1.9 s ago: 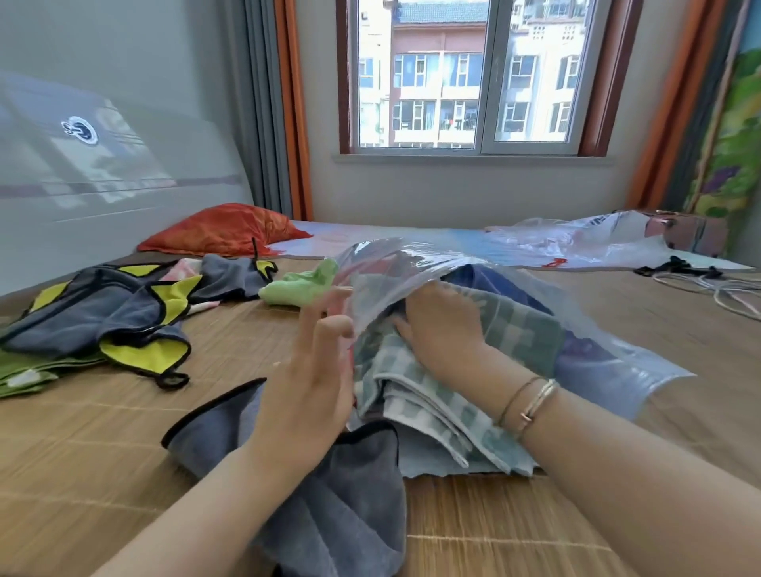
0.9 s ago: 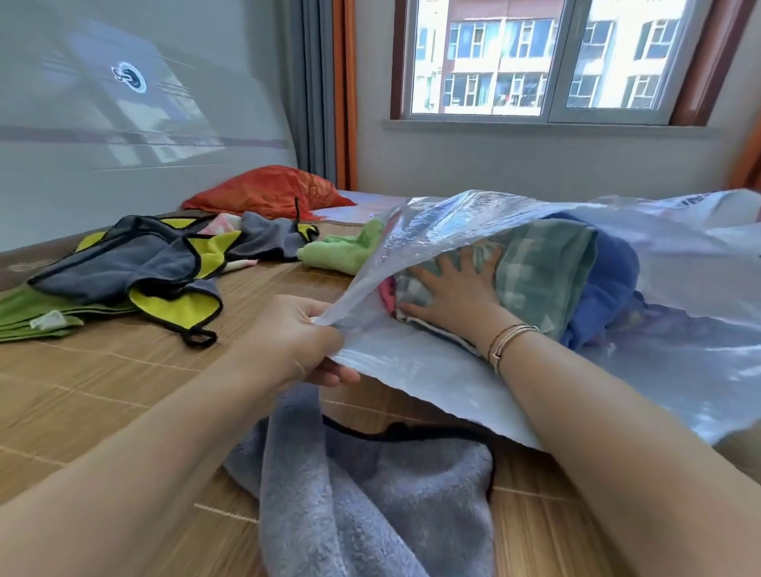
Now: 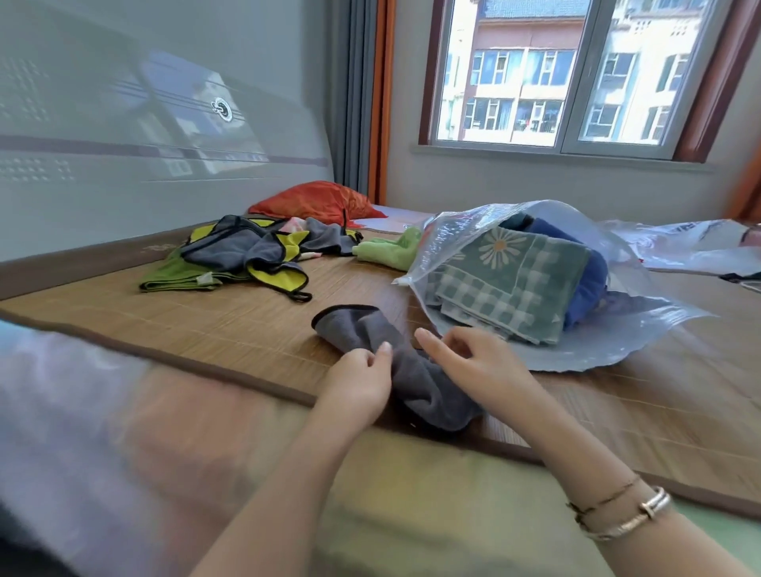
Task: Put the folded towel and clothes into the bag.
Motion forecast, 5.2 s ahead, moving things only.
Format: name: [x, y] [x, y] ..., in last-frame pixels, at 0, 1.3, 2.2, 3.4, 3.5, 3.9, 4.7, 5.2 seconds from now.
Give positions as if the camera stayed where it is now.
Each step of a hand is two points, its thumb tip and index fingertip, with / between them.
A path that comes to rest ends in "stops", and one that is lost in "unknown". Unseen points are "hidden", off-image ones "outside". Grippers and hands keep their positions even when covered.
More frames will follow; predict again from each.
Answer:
clear plastic bag: [547, 285] [547, 285] [547, 285] [541, 299] [557, 301] [532, 282] stops
gray and yellow cloth: [404, 366] [423, 375] [485, 370] [491, 272] [494, 271] [480, 282] stops
gray and yellow cloth: [271, 259] [271, 259] [271, 259] [271, 259] [271, 259] [271, 259] [278, 263] [307, 341]
left hand: [387, 344]/[390, 376] [341, 304]/[318, 295] [443, 311]/[435, 306] [422, 278]/[464, 238] [423, 277]/[464, 243] [329, 302]/[359, 292] [220, 298]/[221, 285] [309, 332]/[289, 319]
right hand: [414, 333]/[437, 366] [482, 324]/[472, 286] [574, 318]/[597, 341] [425, 295]/[438, 255] [432, 296]/[443, 258] [383, 300]/[386, 304] [296, 289]/[290, 288] [329, 359]/[354, 380]

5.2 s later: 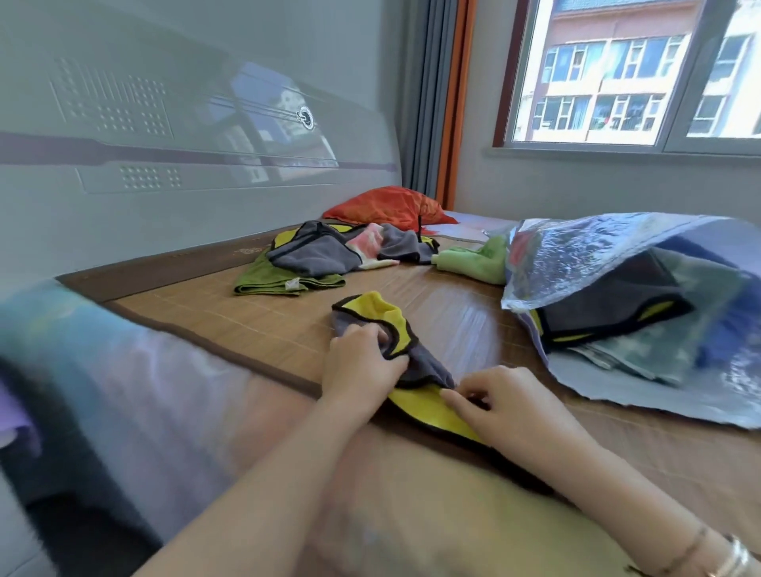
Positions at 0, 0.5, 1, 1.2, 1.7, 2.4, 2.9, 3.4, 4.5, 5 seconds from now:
gray and yellow cloth: [404, 363] [421, 389] [424, 385] [428, 381] [482, 387] [529, 392] [452, 276] [424, 337] [430, 350] [505, 304]
left hand: [408, 354]/[385, 336] [411, 373]/[385, 378] [342, 359]/[328, 350] [358, 353]/[355, 343] [491, 346]/[495, 344] [513, 305]/[534, 239] [415, 140]/[405, 131] [381, 363]/[384, 346] [421, 310]/[404, 304] [513, 108]/[479, 96]
right hand: [440, 391]/[466, 417] [447, 387]/[463, 399] [482, 383]/[529, 396] [445, 486]/[475, 426] [522, 393]/[504, 371] [592, 290]/[582, 264] [518, 144]/[507, 135] [482, 353]/[474, 339] [478, 317]/[496, 317] [541, 78]/[536, 66]

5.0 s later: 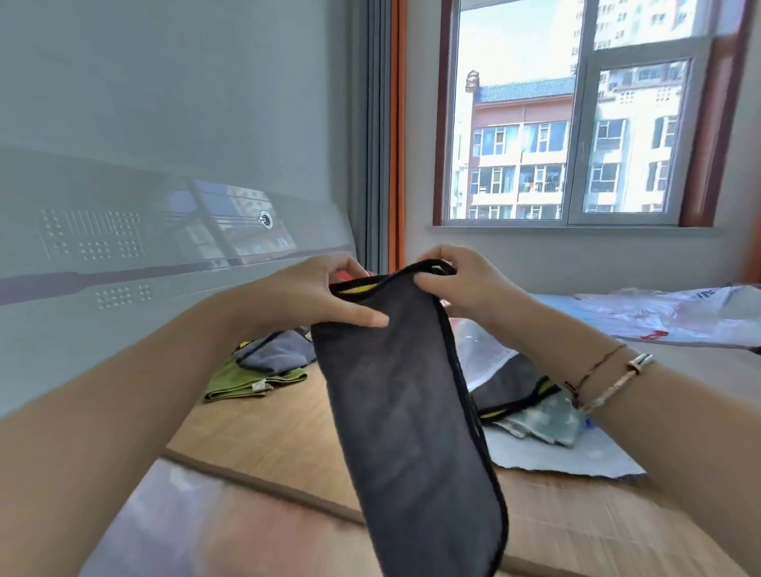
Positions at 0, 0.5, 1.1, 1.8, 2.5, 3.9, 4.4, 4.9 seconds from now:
clear plastic bag: [541, 399] [541, 399] [541, 399] [541, 399] [572, 369] [557, 377] stops
gray and yellow cloth: [410, 416] [363, 307] [358, 472] [374, 450] [538, 418] [524, 374] [521, 383] [521, 383]
left hand: [390, 316]/[376, 295] [343, 284]/[340, 278] [342, 427]/[333, 422] [369, 424]/[363, 389] [493, 402]/[461, 363] [452, 397]/[451, 404] [340, 400]/[326, 415] [240, 410]/[239, 409]
right hand: [413, 277]/[409, 272] [406, 279]/[395, 279] [388, 427]/[388, 433] [407, 435]/[403, 394] [584, 406]/[568, 391] [462, 397]/[454, 379] [400, 409]/[409, 418] [268, 401]/[267, 364]

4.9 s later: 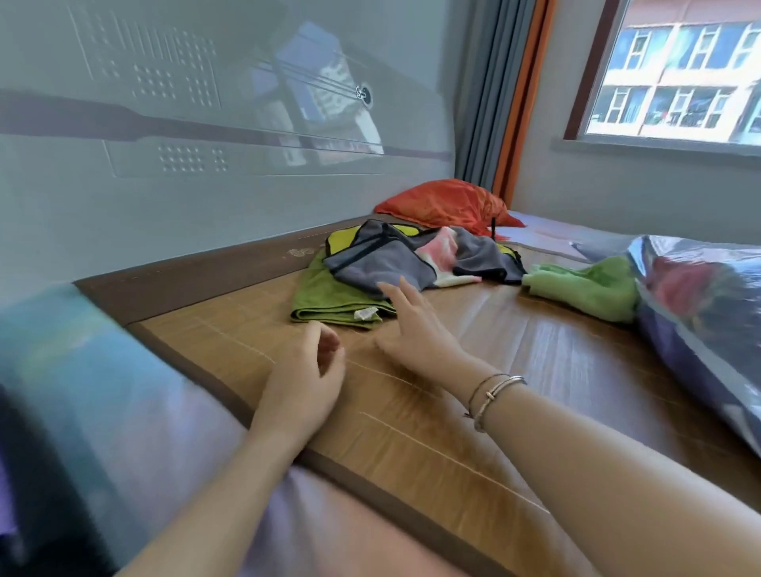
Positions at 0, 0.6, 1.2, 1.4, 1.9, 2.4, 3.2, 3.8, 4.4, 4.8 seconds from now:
clear plastic bag: [708, 321] [708, 321] [708, 321] [708, 321] [708, 321] [708, 321] outside outside outside outside
gray and yellow cloth: [380, 262] [380, 262] [560, 407] [549, 396] [519, 390] [688, 392] outside outside outside outside
olive green towel: [331, 300] [379, 343] [516, 486] stops
left hand: [342, 347]/[340, 345] [328, 347]/[328, 335] [520, 406]/[475, 412] [553, 412]/[492, 442] [462, 393]/[440, 398] outside outside outside outside outside
right hand: [377, 338]/[377, 282] [462, 353]/[452, 365] [676, 528]/[657, 513] [608, 521]/[632, 471] [579, 484]/[575, 445] outside outside outside outside outside

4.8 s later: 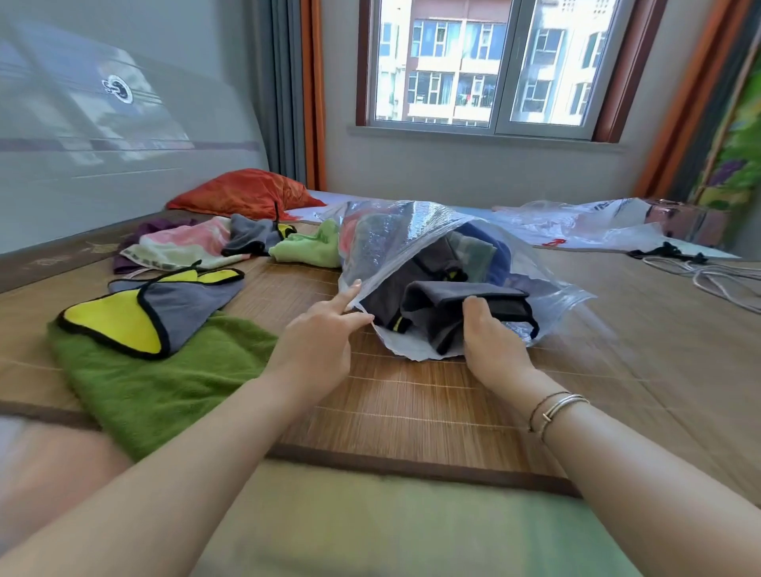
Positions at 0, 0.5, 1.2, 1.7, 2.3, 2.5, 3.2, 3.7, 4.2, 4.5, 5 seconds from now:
clear plastic bag: [452, 271] [456, 276] [459, 278] [432, 276] stops
gray and yellow cloth: [461, 312] [422, 302] [428, 282] [409, 294] stops
gray and yellow cloth: [152, 309] [152, 309] [152, 309] [152, 309] [172, 309] [177, 308] [230, 357] [223, 334] [234, 320] [200, 295] [206, 164]
left hand: [341, 331]/[377, 306] [378, 297]/[382, 279] [357, 291]/[379, 275] [286, 339]/[312, 323] [101, 392]/[114, 368] [98, 380]/[93, 357] [127, 372]/[102, 354] [119, 343]/[119, 356] [119, 262]/[108, 235] outside [27, 22]/[24, 9]
right hand: [479, 334]/[472, 305] [425, 271]/[431, 266] [354, 291]/[349, 277] [385, 323]/[382, 330] [161, 344]/[185, 316] [185, 317]/[189, 306] [218, 344]/[227, 333] [154, 383]/[165, 379] [258, 317]/[254, 312] [250, 129]/[256, 140] [248, 95]/[249, 86]

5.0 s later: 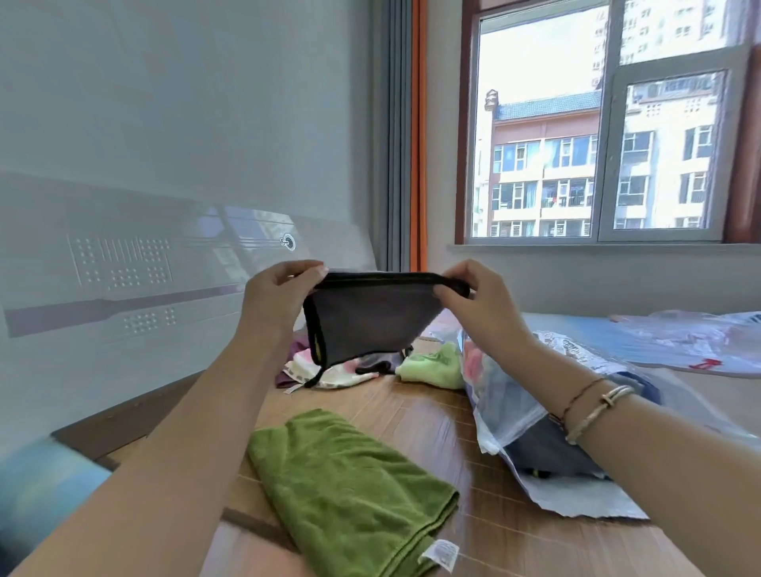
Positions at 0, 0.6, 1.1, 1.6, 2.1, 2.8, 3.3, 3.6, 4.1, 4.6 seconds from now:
clear plastic bag: [559, 422] [559, 422] [559, 422] [559, 422] [559, 422] [603, 424] [588, 415] [583, 410] [578, 411] [588, 414]
gray and yellow cloth: [375, 315] [379, 485] [379, 459] [376, 464] [487, 483] [624, 433] [674, 421] [671, 415] [659, 421] [646, 416]
left hand: [328, 271]/[326, 264] [326, 495]/[317, 496] [339, 420]/[326, 424] [347, 433]/[339, 437] [476, 419]/[484, 411] [583, 405]/[601, 400] [638, 413]/[649, 414] [700, 394]/[665, 430] [668, 369]/[686, 395] [611, 447]/[617, 444]
right hand: [435, 290]/[438, 285] [435, 465]/[440, 470] [427, 426]/[437, 426] [425, 443]/[443, 436] [516, 489]/[516, 408] [655, 428]/[649, 426] [633, 444]/[658, 417] [624, 448]/[634, 412] [606, 419]/[615, 427] [608, 467]/[597, 448]

